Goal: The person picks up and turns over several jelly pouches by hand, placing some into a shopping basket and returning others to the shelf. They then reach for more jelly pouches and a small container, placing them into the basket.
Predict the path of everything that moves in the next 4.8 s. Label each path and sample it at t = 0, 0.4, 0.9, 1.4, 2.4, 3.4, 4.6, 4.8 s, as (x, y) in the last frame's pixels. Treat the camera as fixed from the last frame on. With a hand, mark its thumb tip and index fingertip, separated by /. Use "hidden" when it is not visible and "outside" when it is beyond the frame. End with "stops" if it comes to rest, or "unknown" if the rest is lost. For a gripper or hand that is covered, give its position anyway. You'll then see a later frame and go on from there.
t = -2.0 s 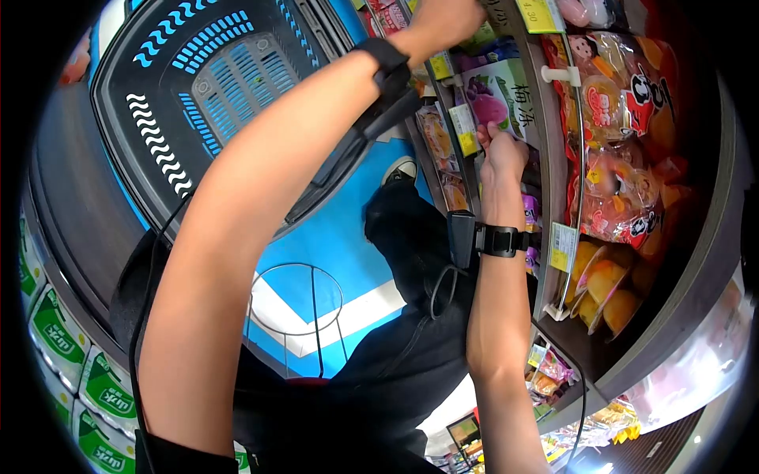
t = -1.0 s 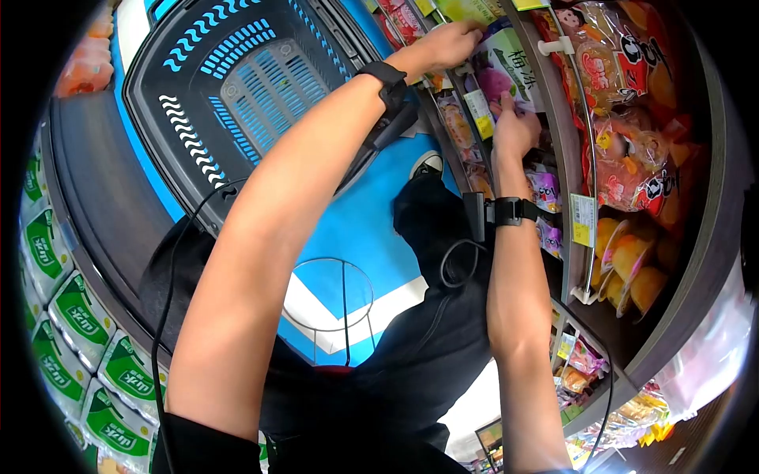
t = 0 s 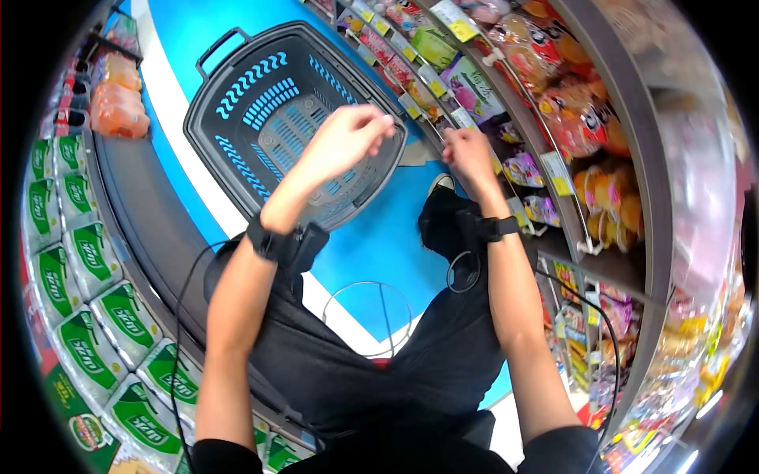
purple jelly pouch with white cap: hidden hidden hidden hidden hidden (462, 212) (442, 207) (450, 209)
left hand: (389, 118)/(386, 140) (395, 264)/(393, 235) (393, 220)/(393, 214) (517, 138)/(518, 131) (517, 130)/(515, 128) (456, 192)/(463, 190) (432, 192)/(439, 190) (441, 197)/(448, 192)
right hand: (447, 130)/(444, 148) (402, 222)/(367, 224) (448, 217)/(437, 219) (508, 204)/(498, 204) (512, 198)/(508, 197) (512, 190)/(513, 194) (516, 173)/(523, 179) (516, 178)/(515, 181)

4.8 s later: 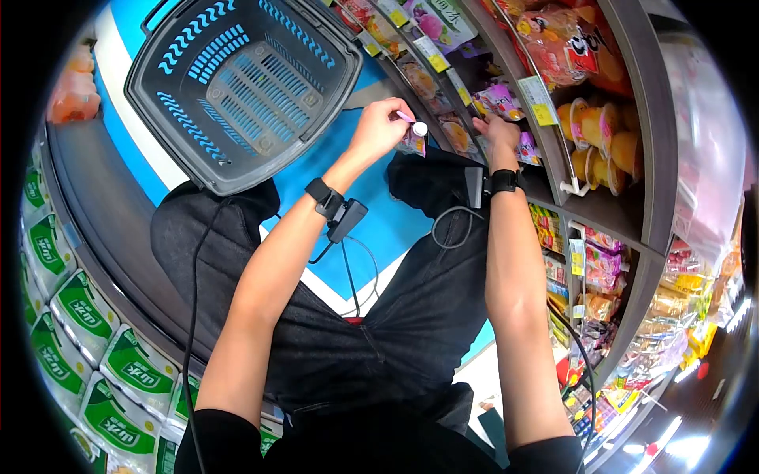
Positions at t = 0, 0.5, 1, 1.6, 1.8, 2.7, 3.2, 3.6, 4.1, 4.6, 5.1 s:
green and purple plum jelly bag: (440, 21) (440, 21) (446, 26) (466, 51) stops
purple jelly pouch with white cap: (413, 139) (425, 124) (432, 133) (415, 126) (417, 128) (436, 115) (489, 136) (484, 148) (503, 140) (493, 141) (483, 141)
left hand: (402, 125)/(410, 120) (414, 105)/(420, 102) (456, 31)/outside (457, 37)/(446, 31) (453, 40)/(447, 30) (439, 74)/(440, 64) (477, 109)/(482, 91) (500, 105)/(496, 90) (503, 104)/(503, 93) (501, 100)/(499, 86) (504, 96)/(500, 94)
right hand: (488, 112)/(488, 116) (426, 133)/(433, 114) (444, 135)/(443, 131) (422, 126)/(426, 124) (421, 124)/(426, 124) (446, 115)/(449, 115) (494, 144)/(497, 144) (492, 152)/(492, 153) (507, 148)/(509, 147) (499, 148)/(502, 147) (491, 146)/(490, 147)

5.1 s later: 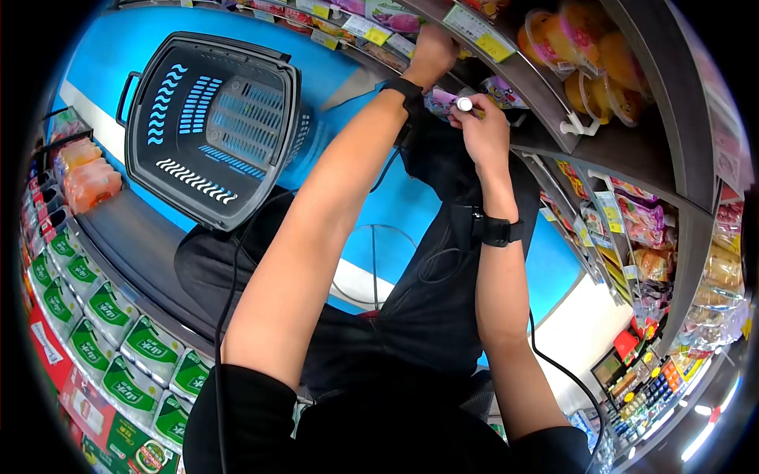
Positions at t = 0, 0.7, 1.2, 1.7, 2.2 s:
purple jelly pouch with white cap: (446, 103) (451, 73) (455, 51) stops
left hand: (463, 41)/(459, 39) (423, 53)/(434, 43) (431, 48)/(431, 38) (429, 48)/(429, 37) (450, 52)/(438, 17)
right hand: (455, 105)/(458, 106) (457, 82)/(463, 74) (463, 50)/(465, 50) (453, 75)/(474, 64) (492, 104)/(527, 109)

